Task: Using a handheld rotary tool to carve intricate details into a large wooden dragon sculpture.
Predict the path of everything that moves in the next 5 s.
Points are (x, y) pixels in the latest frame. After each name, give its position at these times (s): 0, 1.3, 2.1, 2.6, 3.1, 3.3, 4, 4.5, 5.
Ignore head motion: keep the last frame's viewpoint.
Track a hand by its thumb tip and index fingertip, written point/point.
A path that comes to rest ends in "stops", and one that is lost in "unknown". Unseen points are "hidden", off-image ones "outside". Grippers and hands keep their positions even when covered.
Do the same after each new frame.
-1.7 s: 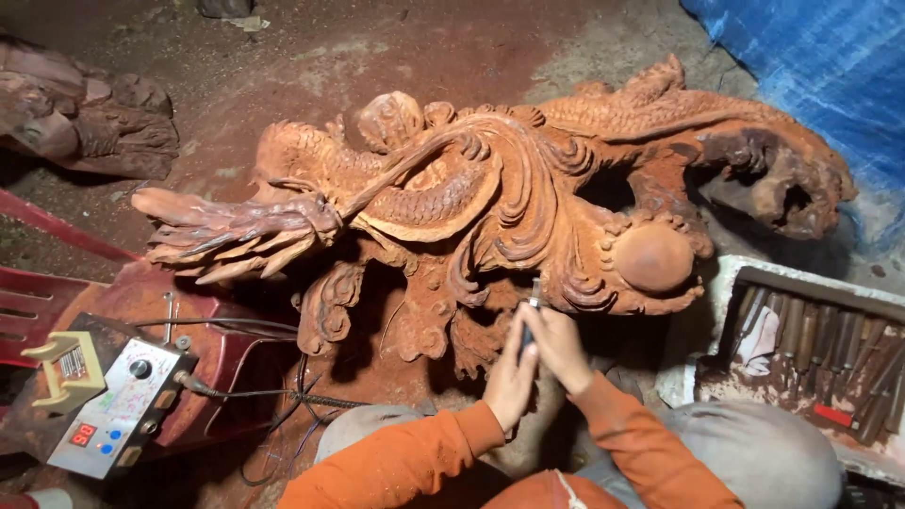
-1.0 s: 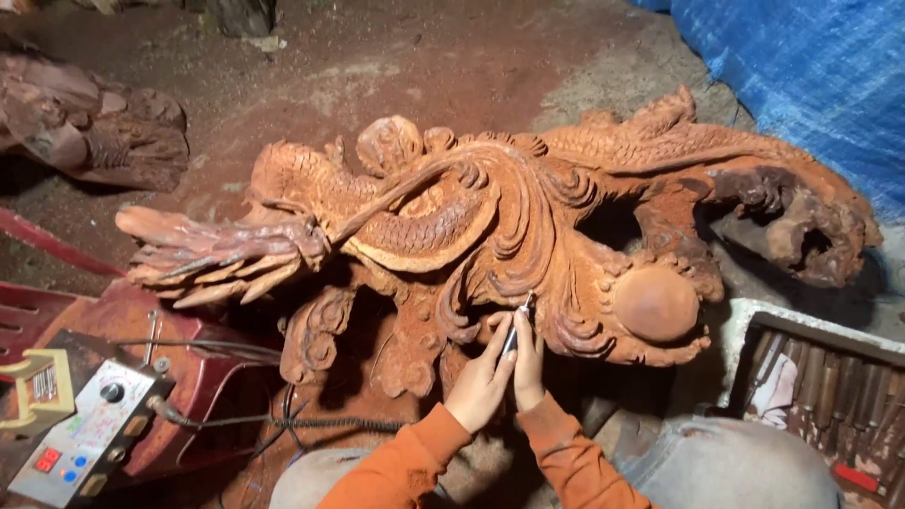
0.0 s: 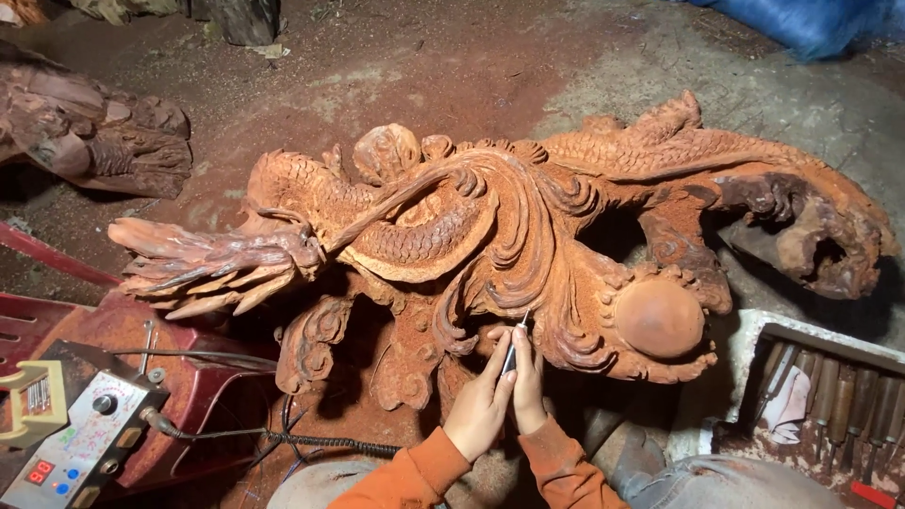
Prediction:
black rotary carving handpiece: (511, 359) (490, 366) (495, 367) (513, 352) (497, 361) (490, 364) (495, 367) (524, 345) (555, 321)
left hand: (511, 378)/(505, 333) (490, 387)/(478, 344) (494, 386)/(489, 342) (509, 369)/(508, 326) (497, 381)/(490, 337) (492, 383)/(484, 340) (491, 385)/(475, 348) unknown
right hand: (520, 334)/(490, 338) (493, 339)/(479, 359) (507, 339)/(480, 351) (529, 327)/(490, 349) (511, 337)/(478, 356) (502, 338)/(474, 357) (478, 347)/(482, 360) (388, 317)/(416, 313) (521, 314)/(534, 315)

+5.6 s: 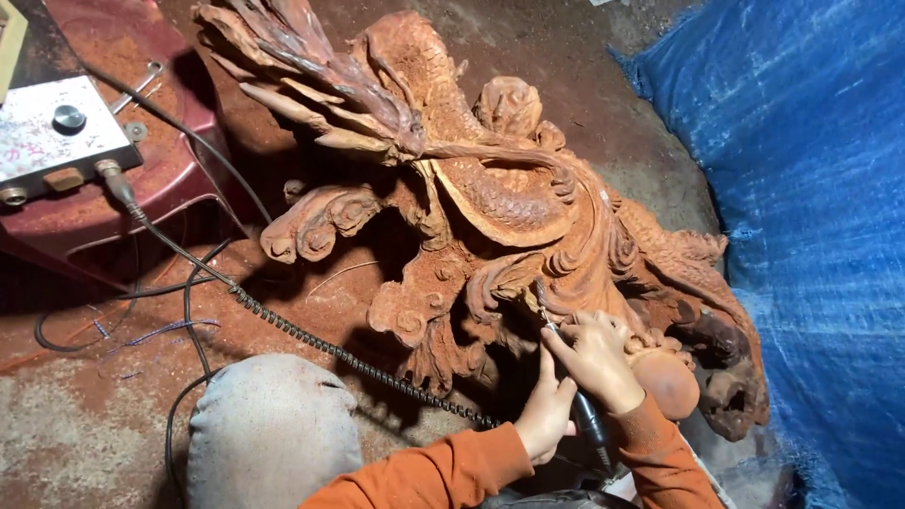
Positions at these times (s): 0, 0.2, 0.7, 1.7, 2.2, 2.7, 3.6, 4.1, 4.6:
black rotary carving handpiece: (581, 406) (581, 401) (580, 401) (580, 403) (579, 404) (580, 403) (579, 402) (567, 392) (573, 400)
right hand: (546, 335)/(562, 348) (544, 328)/(557, 338) (542, 325)/(553, 325) (544, 328)/(558, 332) (542, 328)/(558, 333) (546, 330)/(560, 331) (546, 327)/(557, 329) (541, 323)/(560, 337) (548, 326)/(566, 342)

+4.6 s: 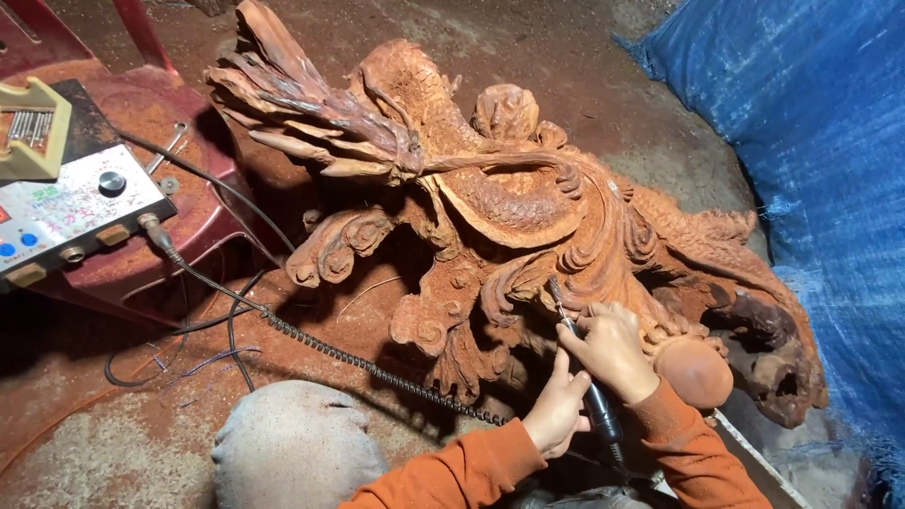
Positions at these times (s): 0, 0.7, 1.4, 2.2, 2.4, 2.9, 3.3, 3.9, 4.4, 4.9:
black rotary carving handpiece: (597, 403) (596, 402) (594, 399) (594, 394) (599, 387) (609, 376) (627, 363) (650, 344) (653, 338) (649, 358)
left hand: (587, 375)/(567, 339) (583, 372)/(565, 340) (582, 365)/(564, 332) (584, 362)/(563, 327) (592, 354)/(576, 318) (593, 343)/(573, 318) (603, 332)/(587, 311) (610, 316)/(604, 311) (608, 311)/(607, 304) (631, 325)/(609, 302)
right hand: (562, 330)/(583, 344) (559, 328)/(572, 328) (558, 322)/(569, 324) (562, 316)/(577, 329) (573, 310)/(582, 319) (568, 303)/(587, 312) (573, 302)/(596, 307) (586, 300)/(608, 300) (587, 301)/(611, 303) (601, 286)/(617, 312)

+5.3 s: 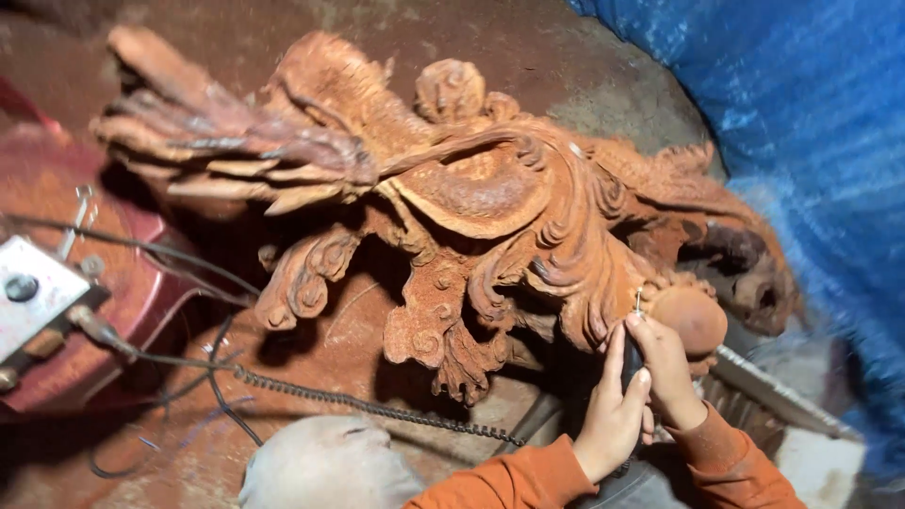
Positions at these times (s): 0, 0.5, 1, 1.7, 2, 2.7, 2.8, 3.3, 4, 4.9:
black rotary carving handpiece: (633, 363) (575, 359) (582, 335) (568, 335) (558, 333) stops
left hand: (642, 375)/(620, 321) (588, 363)/(568, 328) (591, 342)/(592, 307) (578, 349)/(571, 316) (566, 347)/(556, 314) (567, 346)/(562, 313) (569, 347)/(563, 314) (563, 348)/(557, 314) (561, 347)/(554, 313) (562, 343)/(565, 311)
right hand: (634, 319)/(616, 337) (576, 331)/(568, 349) (586, 312)/(555, 322) (575, 315)/(547, 322) (565, 314)/(541, 322) (566, 314)/(544, 318) (571, 316)/(548, 313) (566, 315)/(543, 313) stops

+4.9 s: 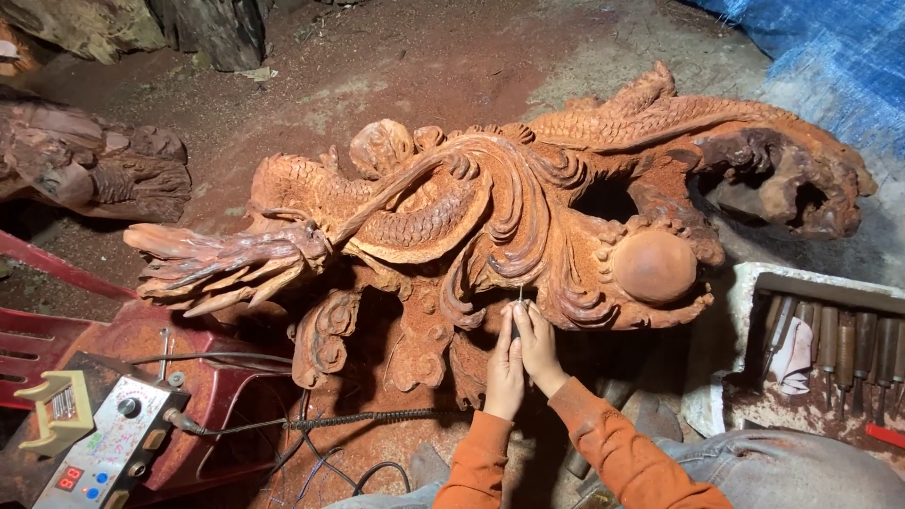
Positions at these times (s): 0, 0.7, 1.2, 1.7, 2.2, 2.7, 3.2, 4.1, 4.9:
black rotary carving handpiece: (516, 329) (510, 332) (524, 316) (518, 320) (523, 326) (518, 328) (511, 334) (473, 314) (477, 311)
left hand: (517, 338)/(511, 305) (516, 344)/(505, 314) (525, 331)/(520, 296) (521, 339)/(511, 306) (525, 344)/(519, 309) (522, 345)/(514, 312) (516, 349)/(506, 319) (478, 325)/(484, 294) (481, 324)/(487, 293)
right hand: (519, 308)/(501, 316) (511, 310)/(497, 319) (533, 304)/(507, 313) (527, 307)/(502, 321) (534, 312)/(509, 324) (526, 316)/(504, 324) (517, 319)/(497, 330) (485, 293)/(475, 300) (493, 289)/(482, 295)

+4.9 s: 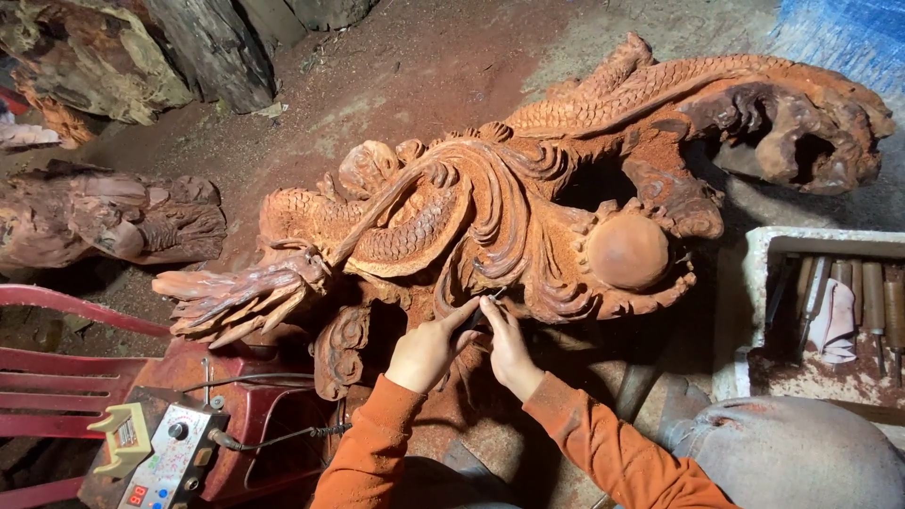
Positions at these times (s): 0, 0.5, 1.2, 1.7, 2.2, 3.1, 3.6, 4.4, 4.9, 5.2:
black rotary carving handpiece: (470, 320) (470, 321) (461, 321) (461, 320) (451, 322) (460, 323) (474, 322) (479, 316) (486, 317) (487, 316)
left hand: (471, 333)/(475, 301) (472, 333)/(476, 300) (461, 331)/(465, 299) (460, 331)/(464, 300) (456, 332)/(455, 303) (465, 332)/(467, 302) (473, 332)/(478, 300) stops
right hand: (484, 295)/(477, 301) (486, 296)/(481, 302) (471, 296)/(464, 302) (470, 296)/(465, 300) (455, 296)/(455, 303) (475, 295)/(469, 302) (485, 292)/(480, 301) (495, 294)/(489, 303) (506, 297)/(497, 301) (511, 296)/(502, 298)

